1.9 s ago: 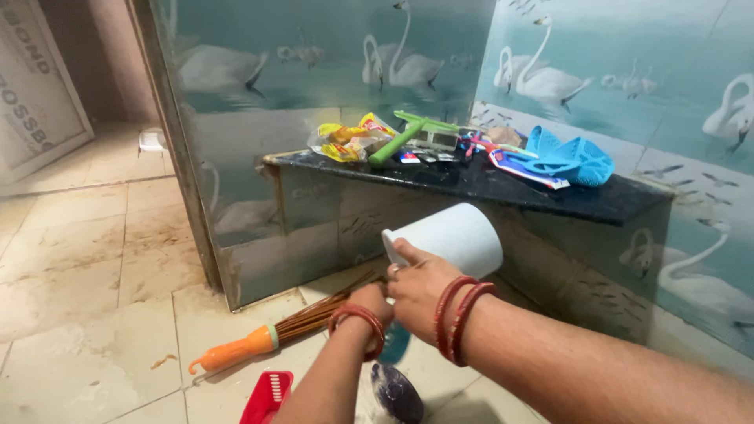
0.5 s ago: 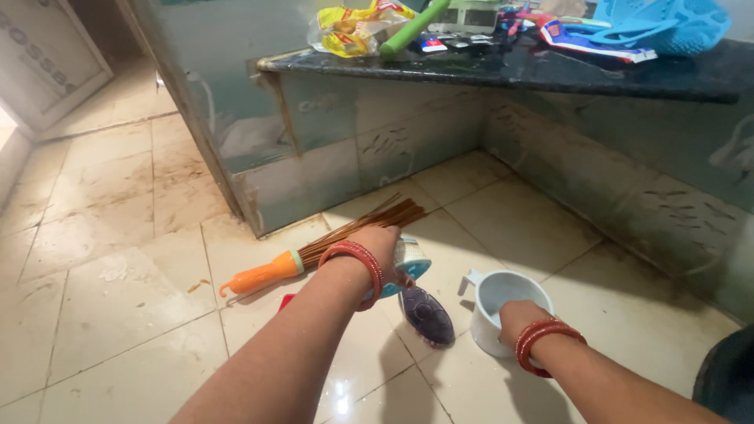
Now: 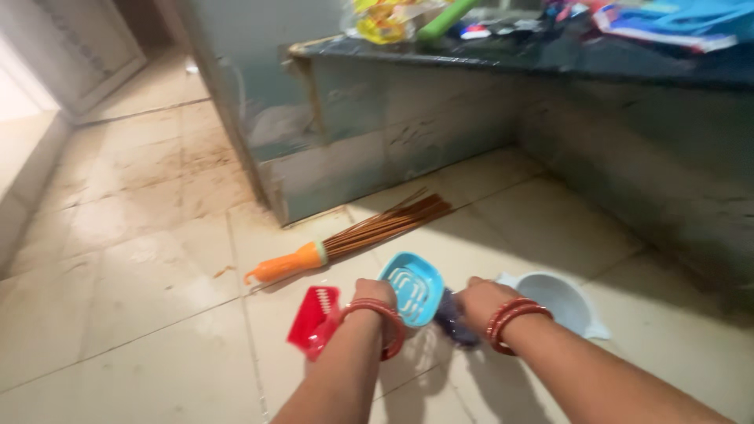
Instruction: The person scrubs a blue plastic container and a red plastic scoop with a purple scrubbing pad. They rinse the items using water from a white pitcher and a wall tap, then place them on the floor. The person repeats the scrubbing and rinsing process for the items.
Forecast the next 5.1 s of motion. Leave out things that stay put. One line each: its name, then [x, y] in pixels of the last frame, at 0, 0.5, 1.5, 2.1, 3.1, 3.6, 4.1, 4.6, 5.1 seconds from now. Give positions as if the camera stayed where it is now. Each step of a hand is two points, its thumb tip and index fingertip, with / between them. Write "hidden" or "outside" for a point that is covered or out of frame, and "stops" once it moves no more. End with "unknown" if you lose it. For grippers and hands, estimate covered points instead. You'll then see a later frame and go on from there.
white plastic pitcher: [554, 306] [554, 306] [554, 306] [554, 306] [554, 306] [568, 287] outside hidden hidden
blue slotted soap dish: [412, 289] [406, 300] [406, 283] [424, 262] [416, 327] [416, 327] [416, 327] hidden hidden
red plastic scoop container: [315, 320] [315, 320] [315, 320] [315, 320] [350, 297] [383, 297] [361, 343] hidden hidden
purple oval scrubbing pad: [455, 320] [454, 306] [466, 338] [466, 338] [466, 338] [466, 338] [466, 338] hidden hidden
left hand: [379, 283]/[380, 295] [385, 310]/[381, 316] [390, 299]/[370, 288] [381, 301]/[361, 268] [357, 312]/[359, 299] [378, 307]/[365, 287] [666, 253]/[606, 245] outside unknown
right hand: [467, 319]/[462, 311] [463, 341]/[470, 309] [463, 282]/[456, 300] [446, 274]/[451, 263] [489, 291]/[501, 276] [565, 296]/[554, 292] outside/[725, 268] unknown

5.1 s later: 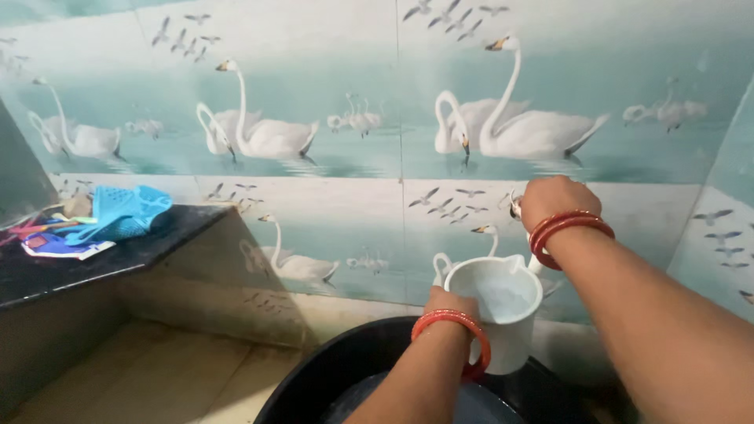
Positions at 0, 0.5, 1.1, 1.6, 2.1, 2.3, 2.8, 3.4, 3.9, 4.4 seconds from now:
white plastic pitcher: [497, 310] [522, 326] [540, 310] [536, 307] [534, 303] [536, 301] [540, 308] [522, 308] [432, 327] [104, 368]
left hand: [468, 313]/[450, 304] [487, 321]/[474, 316] [500, 301]/[486, 293] [498, 290]/[487, 282] [495, 287]/[485, 277] [501, 298]/[488, 287] [505, 306]/[493, 293] [489, 291]/[475, 284] [402, 279]/[381, 292] [68, 329]/[86, 335]
right hand: [519, 206]/[539, 214] [540, 206]/[528, 194] [540, 208]/[521, 196] [538, 208]/[517, 193] [538, 206]/[517, 191] [536, 206]/[519, 188] [534, 210]/[522, 188] [516, 209]/[537, 183] [403, 273]/[406, 266] [69, 380]/[70, 351]

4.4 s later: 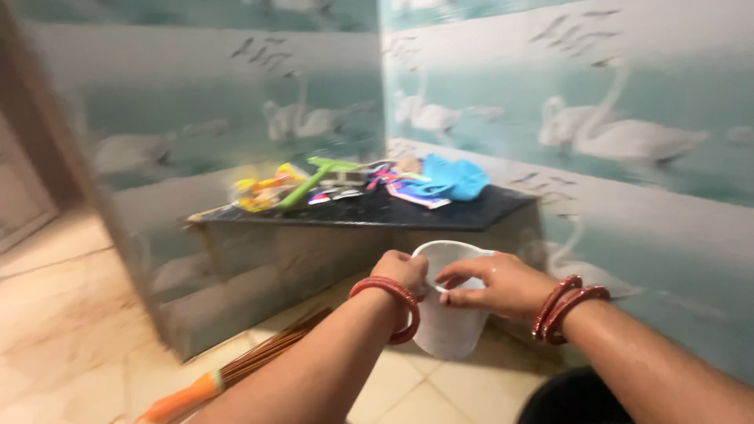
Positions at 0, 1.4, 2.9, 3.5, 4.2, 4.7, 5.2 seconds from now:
white plastic pitcher: [451, 302] [312, 399] [376, 371] [379, 379] stops
blue slotted soap dish: hidden [260, 414] [269, 411] outside [250, 405] [254, 393] [253, 413]
red plastic scoop container: hidden outside outside outside [193, 402] [185, 414] [208, 410]
left hand: [421, 262]/[420, 270] outside outside outside outside outside/[187, 399] [237, 418]/[234, 399]
right hand: [448, 302]/[438, 280] [314, 419]/[322, 397] [381, 390]/[380, 389] outside [308, 403]/[307, 403] [291, 416]/[295, 413] outside/[294, 412]

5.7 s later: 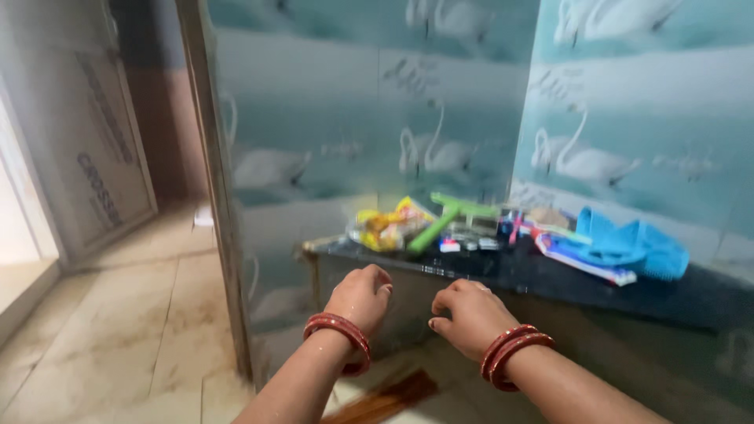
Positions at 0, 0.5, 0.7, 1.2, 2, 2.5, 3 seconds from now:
yellow plastic packet with soap bar: [391, 225] [391, 225] [399, 196] [396, 193] [372, 226] [355, 280] [386, 351]
left hand: [386, 287]/[384, 282] [380, 222]/[383, 219] [377, 235]/[379, 233] [371, 237]/[369, 241] [369, 243]/[357, 252] [350, 283]/[348, 277] [383, 336]/[378, 326]
right hand: [434, 325]/[439, 314] [435, 247]/[433, 227] [407, 242]/[411, 239] [395, 229]/[394, 227] [354, 262]/[354, 244] [376, 278]/[378, 250] [433, 343]/[426, 327]

